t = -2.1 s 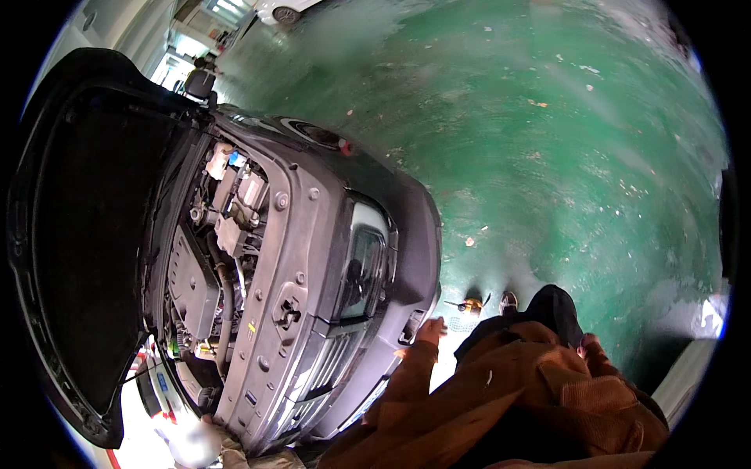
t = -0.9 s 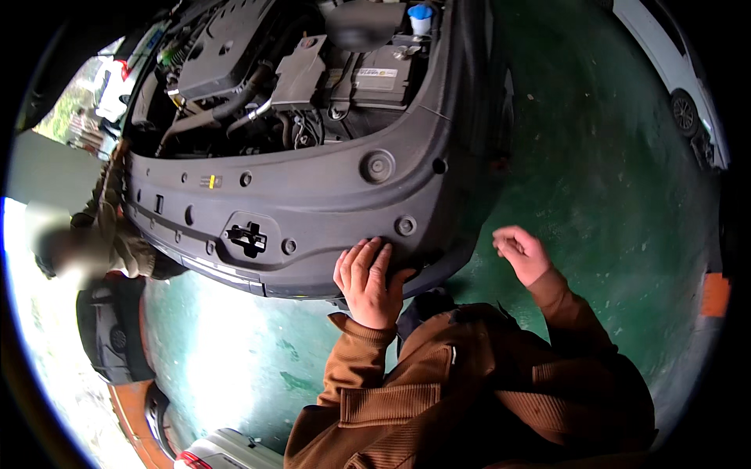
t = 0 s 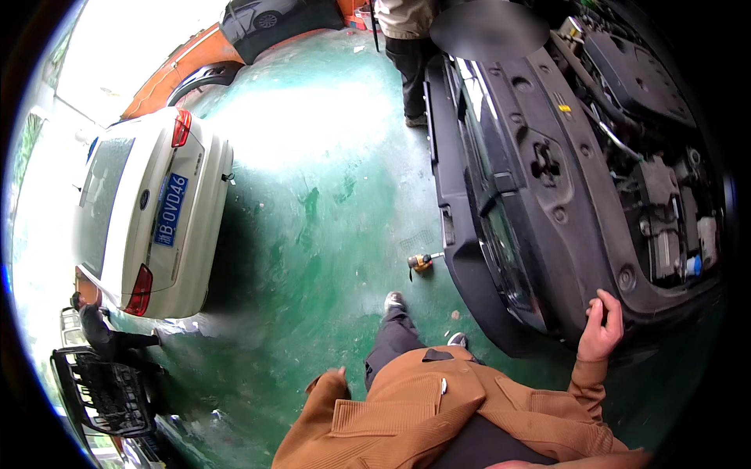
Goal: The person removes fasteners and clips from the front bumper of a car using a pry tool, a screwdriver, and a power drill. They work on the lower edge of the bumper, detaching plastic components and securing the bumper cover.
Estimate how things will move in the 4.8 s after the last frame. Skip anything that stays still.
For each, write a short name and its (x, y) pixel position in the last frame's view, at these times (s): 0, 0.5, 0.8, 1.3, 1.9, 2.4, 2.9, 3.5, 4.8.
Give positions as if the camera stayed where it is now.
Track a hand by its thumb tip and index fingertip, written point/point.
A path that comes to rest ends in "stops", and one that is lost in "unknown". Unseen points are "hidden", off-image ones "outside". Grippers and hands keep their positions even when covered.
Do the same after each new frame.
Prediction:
flat forked metal pry tool: hidden hidden hidden hidden (443, 58) (443, 58) (443, 58) (425, 62) hidden
left hand: (350, 363)/(341, 364) (326, 340)/(328, 345) (282, 272)/(283, 277) (284, 210)/(286, 220) (298, 117)/(298, 123) (308, 44)/(308, 47) outside (357, 1)/(351, 4) (332, 61)/(340, 65)
right hand: (597, 303)/(598, 292) (410, 290)/(415, 285) (369, 226)/(375, 225) (354, 127)/(357, 130) (382, 130)/(389, 138) (381, 71)/(382, 75) (419, 74)/(421, 79) (418, 73)/(418, 77) (299, 62)/(304, 64)

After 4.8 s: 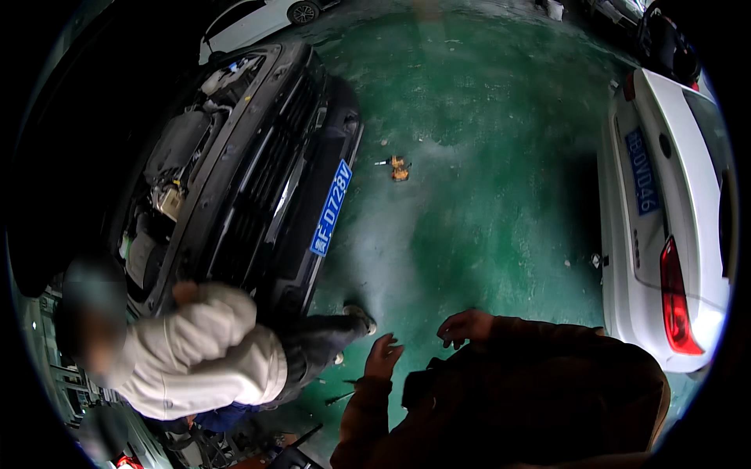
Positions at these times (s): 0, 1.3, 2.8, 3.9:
flat forked metal pry tool: hidden (353, 34) (285, 22) (278, 18)
left hand: (400, 349)/(391, 335) (354, 59)/(363, 63) (308, 34)/(295, 42) (299, 45)/(293, 47)
right hand: (447, 336)/(441, 336) (374, 42)/(364, 43) (284, 28)/(282, 27) (292, 27)/(289, 32)

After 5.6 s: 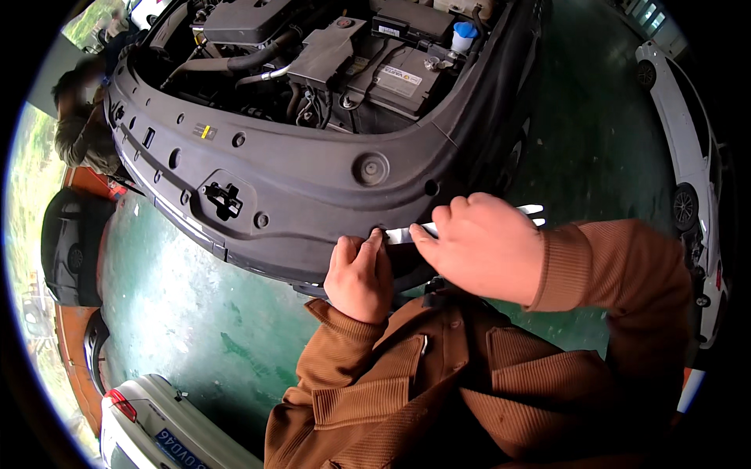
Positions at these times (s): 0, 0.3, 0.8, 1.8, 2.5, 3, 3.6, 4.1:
flat forked metal pry tool: (462, 225) (460, 230) (464, 231) (286, 234) (296, 239) (293, 251) (306, 253) (292, 259)
left hand: (378, 248)/(378, 234) (378, 254)/(380, 234) (377, 256)/(380, 234) (300, 209)/(323, 200) (302, 216)/(337, 236) (305, 218)/(329, 250) (265, 226)/(300, 259) (257, 235)/(285, 263)
right hand: (450, 252)/(433, 228) (450, 250)/(428, 231) (454, 251)/(433, 231) (422, 164)/(414, 156) (438, 180)/(431, 173) (392, 228)/(388, 222) (384, 248)/(380, 236) (388, 246)/(383, 232)

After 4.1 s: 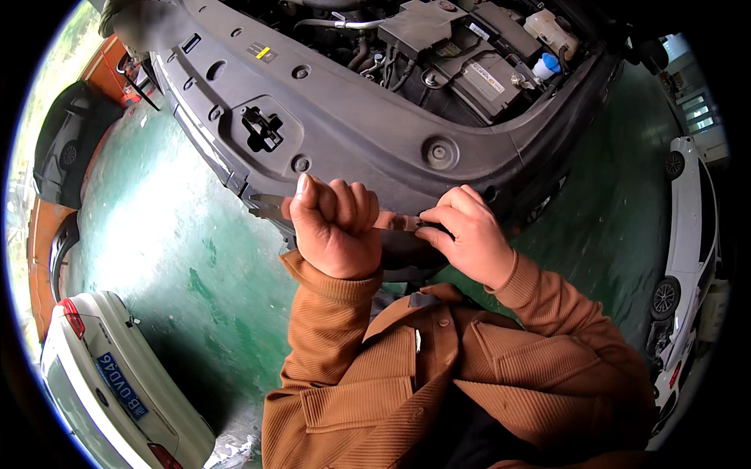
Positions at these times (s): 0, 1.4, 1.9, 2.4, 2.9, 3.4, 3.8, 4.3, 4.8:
flat forked metal pry tool: (338, 215) (351, 243) (345, 245) (365, 274) (345, 245) (351, 266) (369, 259) (383, 257) (389, 249)
left hand: (307, 175)/(327, 218) (313, 218)/(344, 254) (306, 222)/(337, 255) (384, 259)/(384, 279) (334, 223)/(358, 257) (346, 248)/(370, 269) (270, 333)/(301, 298) (330, 366)/(341, 318) (304, 371)/(347, 311)
right hand: (426, 233)/(428, 218) (430, 228)/(430, 215) (436, 229)/(430, 217) (438, 231)/(429, 219) (438, 232)/(429, 220) (443, 234)/(433, 218) (403, 255)/(378, 278) (417, 240)/(396, 250) (413, 237)/(391, 242)

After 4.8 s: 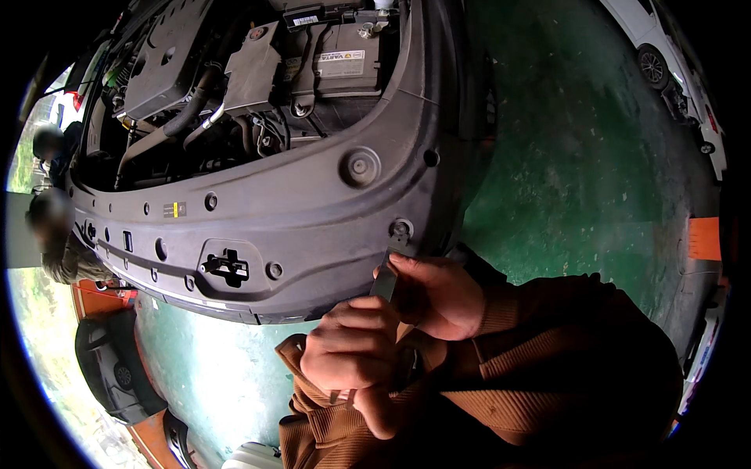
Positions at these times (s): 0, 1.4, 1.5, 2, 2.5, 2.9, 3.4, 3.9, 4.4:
flat forked metal pry tool: (378, 299) (401, 310) (397, 309) (451, 283) (424, 300) (405, 306) (408, 302) (404, 300) (283, 421)
left hand: (376, 446)/(383, 375) (454, 392)/(438, 378) (450, 394)/(435, 377) (520, 359)/(524, 340) (472, 385)/(477, 365) (437, 402)/(431, 381) (431, 409)/(426, 383) (438, 403)/(433, 379) (293, 460)/(290, 449)
right hand: (395, 257)/(381, 280) (393, 269)/(383, 287) (392, 271)/(382, 289) (425, 268)/(422, 279) (405, 274)/(398, 297) (405, 271)/(387, 289) (388, 298)/(390, 282) (393, 277)/(387, 283) (417, 274)/(409, 235)

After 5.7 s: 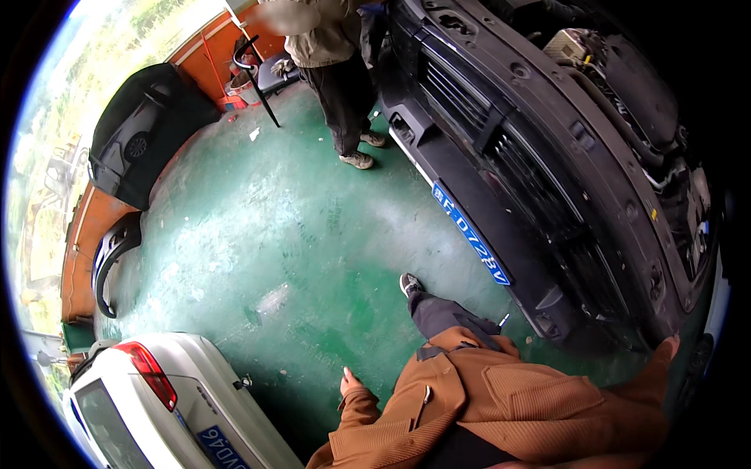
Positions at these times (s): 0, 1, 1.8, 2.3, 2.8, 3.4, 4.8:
flat forked metal pry tool: hidden (259, 286) (215, 177) (231, 99) hidden hidden hidden
left hand: (342, 364)/(349, 373) (237, 254)/(251, 266) (215, 158)/(216, 165) (243, 75)/(241, 84) (238, 84)/(242, 85) (277, 48)/(278, 52) outside
right hand: (673, 339)/(673, 340) (399, 181)/(400, 185) (308, 111)/(309, 115) (296, 167)/(302, 177) (275, 149)/(276, 155) (319, 95)/(321, 99) (385, 37)/(386, 41)

